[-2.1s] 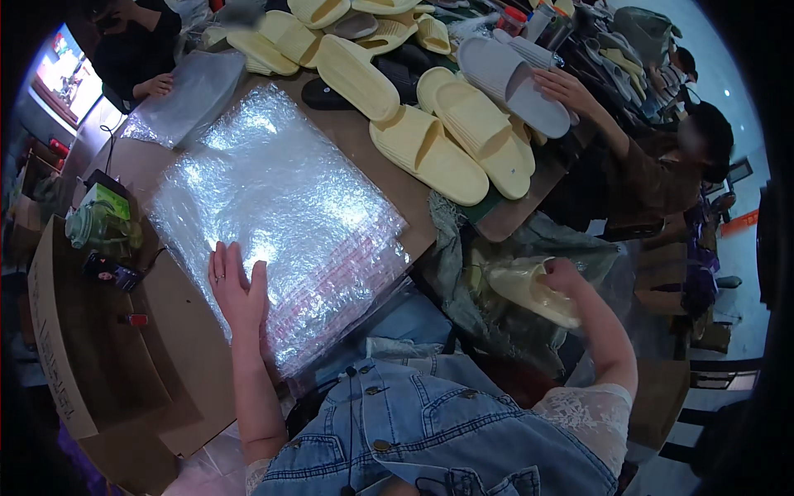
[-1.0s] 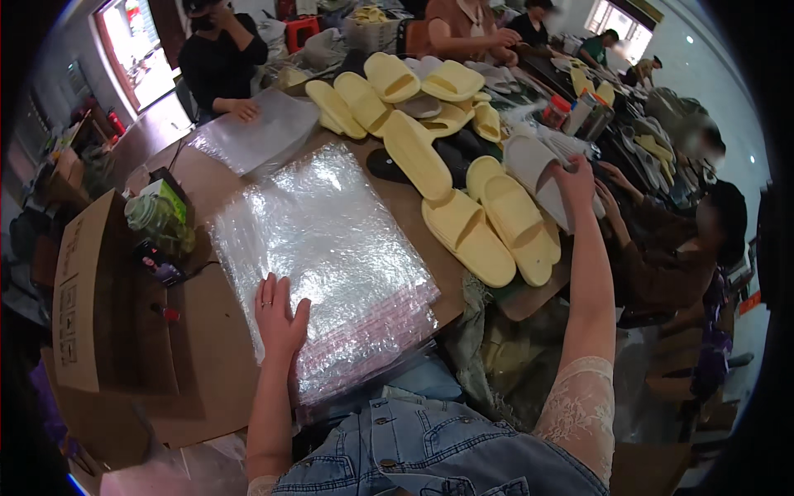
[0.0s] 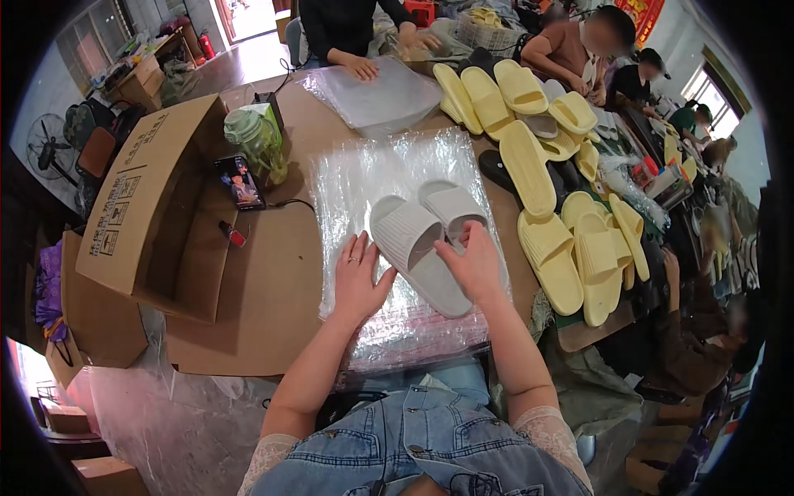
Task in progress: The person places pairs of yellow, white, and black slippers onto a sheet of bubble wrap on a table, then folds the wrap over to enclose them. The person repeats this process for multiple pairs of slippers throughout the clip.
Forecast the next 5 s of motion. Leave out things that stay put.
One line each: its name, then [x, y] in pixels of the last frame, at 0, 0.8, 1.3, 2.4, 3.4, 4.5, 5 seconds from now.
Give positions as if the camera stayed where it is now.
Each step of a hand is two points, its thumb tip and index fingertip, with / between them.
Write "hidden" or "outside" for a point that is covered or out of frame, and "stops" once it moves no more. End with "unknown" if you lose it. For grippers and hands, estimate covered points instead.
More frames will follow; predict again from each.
pair of grey-white slippers: [434, 244] [482, 272] [515, 334] [462, 337] [413, 247] [426, 239] [438, 255]
clear plastic bag: [399, 242] [399, 242] [408, 244] [410, 240] [411, 240] [421, 250] [431, 269]
stack of clear plastic bags: [399, 250] [399, 250] [399, 250] [399, 250] [399, 250] [409, 254] [415, 267]
left hand: [392, 270]/[375, 242] [394, 273]/[380, 246] [409, 318]/[408, 280] [414, 267]/[415, 257] [409, 309]/[427, 296] [345, 274]/[323, 253] [354, 291]/[329, 263]
right hand: [439, 244]/[463, 227] [491, 268]/[494, 253] [522, 334]/[527, 313] [468, 339]/[467, 322] [410, 232]/[423, 243] [493, 266]/[498, 267] [494, 289]/[490, 290]

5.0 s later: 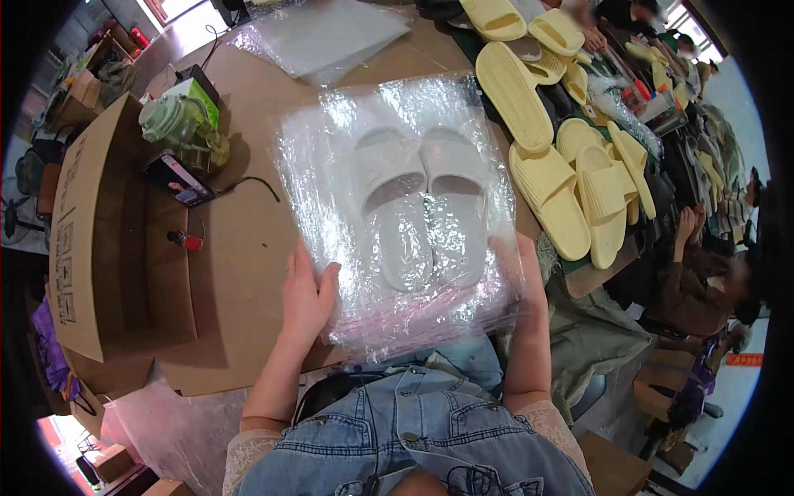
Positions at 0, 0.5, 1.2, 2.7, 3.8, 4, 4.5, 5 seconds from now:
pair of grey-white slippers: [422, 206] [436, 224] [448, 241] [489, 319] stops
clear plastic bag: [416, 217] [420, 216] [426, 224] [439, 237] [433, 224] [433, 209] [428, 202] [431, 203]
stack of clear plastic bags: [397, 223] [408, 230] [417, 245] [447, 281] stops
left hand: [333, 267]/[298, 239] [338, 261]/[308, 231] [347, 280]/[320, 251] [370, 331]/[391, 307] [375, 321]/[379, 318] [367, 298]/[369, 304] [368, 293]/[365, 302] [435, 313]/[421, 276]
right hand: [491, 237]/[486, 237] [490, 238]/[489, 233] [495, 244]/[494, 233] [521, 304]/[517, 289] [524, 263]/[516, 269] [524, 255]/[518, 258] [417, 323]/[415, 294] [421, 307]/[412, 280]

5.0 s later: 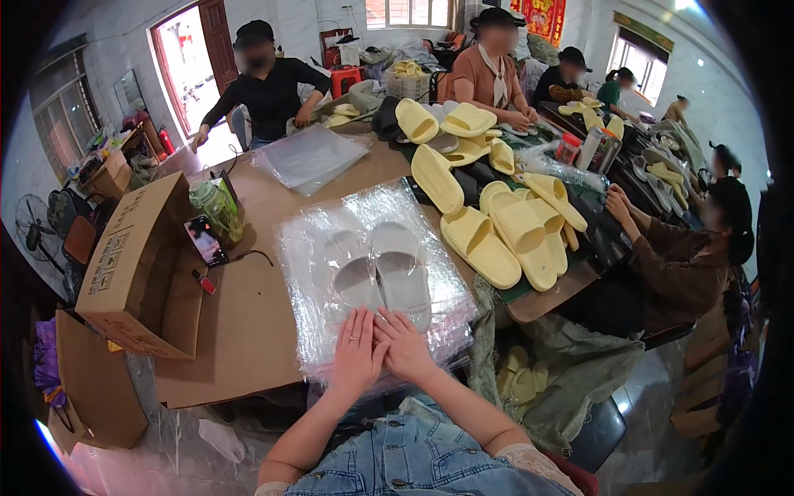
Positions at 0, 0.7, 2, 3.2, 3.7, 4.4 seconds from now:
pair of grey-white slippers: [380, 275] [380, 275] [371, 281] [498, 373] [524, 364] [524, 364]
clear plastic bag: [380, 267] [376, 270] [377, 274] [503, 376] [524, 366] [524, 366]
pair of yellow slippers: [504, 244] [504, 244] [504, 244] [504, 244] [504, 244] [522, 194]
left hand: [387, 345]/[369, 312] [390, 352]/[366, 317] [353, 304]/[337, 274] [349, 308]/[336, 287] stops
right hand: [379, 348]/[367, 322] [416, 322]/[430, 293] [366, 277]/[387, 269] [519, 367]/[528, 363] [553, 304]/[556, 299] [525, 169]/[527, 177]

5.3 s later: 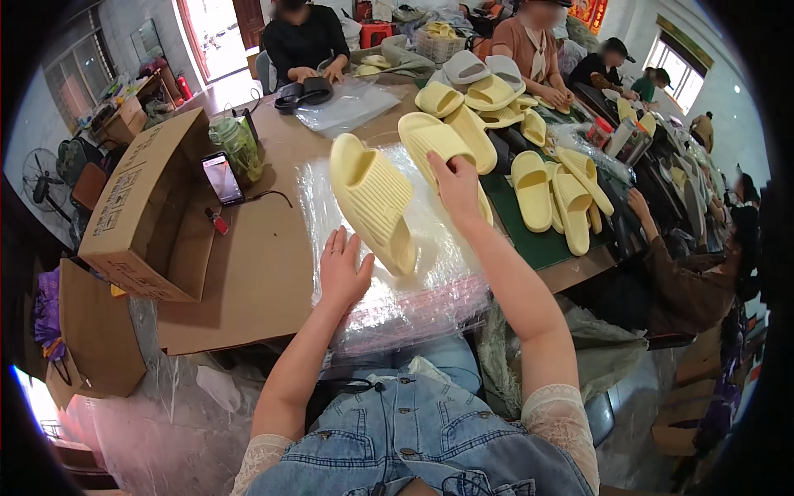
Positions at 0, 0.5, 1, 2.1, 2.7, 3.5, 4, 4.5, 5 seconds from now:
pair of yellow slippers: [409, 186] [391, 212] [406, 207] [441, 240] [482, 285] [475, 299] [467, 299] [461, 341] [469, 304]
left hand: [369, 257]/[357, 234] [370, 259]/[356, 233] [370, 260]/[356, 238] [366, 260]/[364, 244] [405, 293]/[396, 256] [396, 272]/[393, 255] [402, 286]/[398, 258] [387, 260]/[392, 248] [401, 273]/[410, 249]
right hand: [429, 155]/[435, 175] [379, 205]/[393, 193] [398, 196]/[413, 203] [456, 233]/[463, 245] [498, 275]/[493, 266] [494, 287]/[484, 282] [488, 281]/[477, 273] [478, 324]/[468, 315] [465, 297]/[481, 303]

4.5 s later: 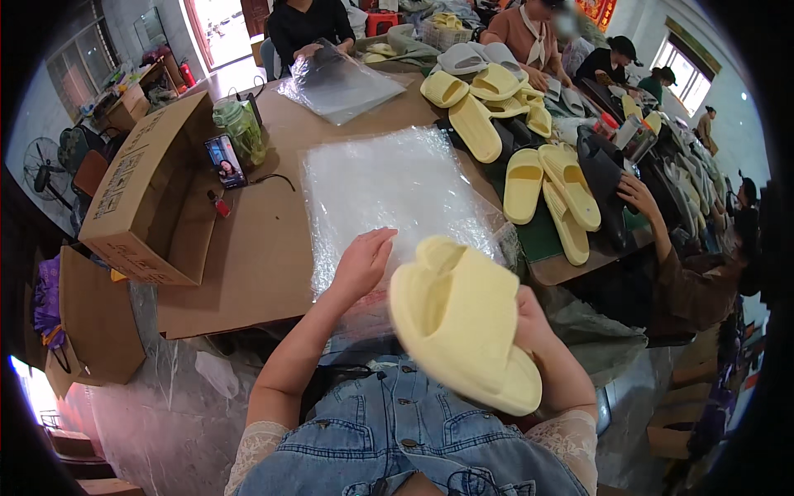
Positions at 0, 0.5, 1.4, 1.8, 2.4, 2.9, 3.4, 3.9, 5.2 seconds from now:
pair of yellow slippers: [464, 322] [471, 288] [395, 195] [386, 204] [394, 212] stops
clear plastic bag: [395, 226] [390, 225] [395, 221] [393, 223] [399, 224] [396, 223] [397, 214] stops
left hand: [389, 244]/[394, 233] [403, 257]/[412, 234] [399, 269]/[418, 239] [380, 290]/[380, 246] [359, 305]/[373, 288] [362, 306]/[364, 298] [342, 289]/[340, 293] [346, 274]/[339, 282] [380, 282]/[374, 252]
right hand: [480, 310]/[470, 301] [467, 283]/[483, 291] [390, 173]/[404, 185] [408, 229]/[413, 211] [509, 263]/[501, 236] [489, 264]/[489, 261] [484, 248]/[485, 248] [425, 261]/[424, 243] [442, 256]/[460, 224]

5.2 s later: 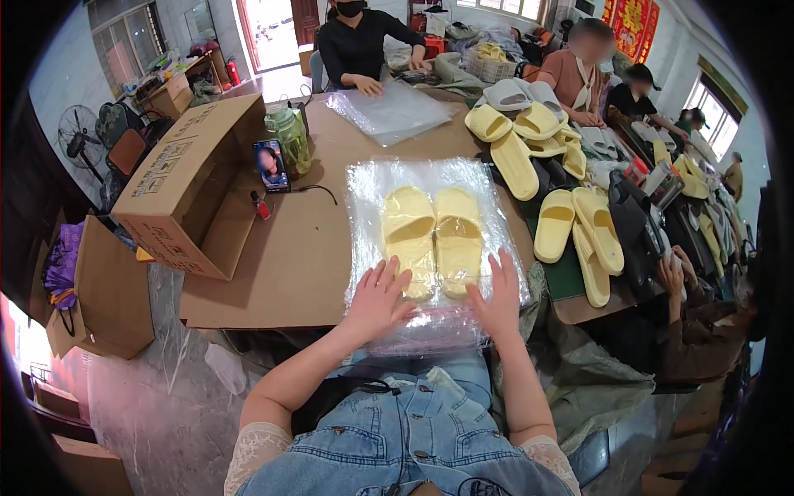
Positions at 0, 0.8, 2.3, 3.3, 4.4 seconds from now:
pair of yellow slippers: [433, 242] [433, 239] [484, 297] [544, 371] [544, 371]
clear plastic bag: [432, 236] [432, 233] [487, 303] [544, 373] [544, 373]
pair of black slippers: [638, 229] [638, 229] [638, 229] [635, 227] [633, 168]
left hand: [409, 303]/[408, 274] [388, 242]/[378, 222] [406, 261]/[392, 226] [392, 255]/[389, 237] [394, 257]/[390, 239]
right hand: [473, 285]/[493, 257] [437, 239]/[456, 241] [493, 300]/[505, 304] [647, 266]/[655, 255] [654, 184]/[660, 171]

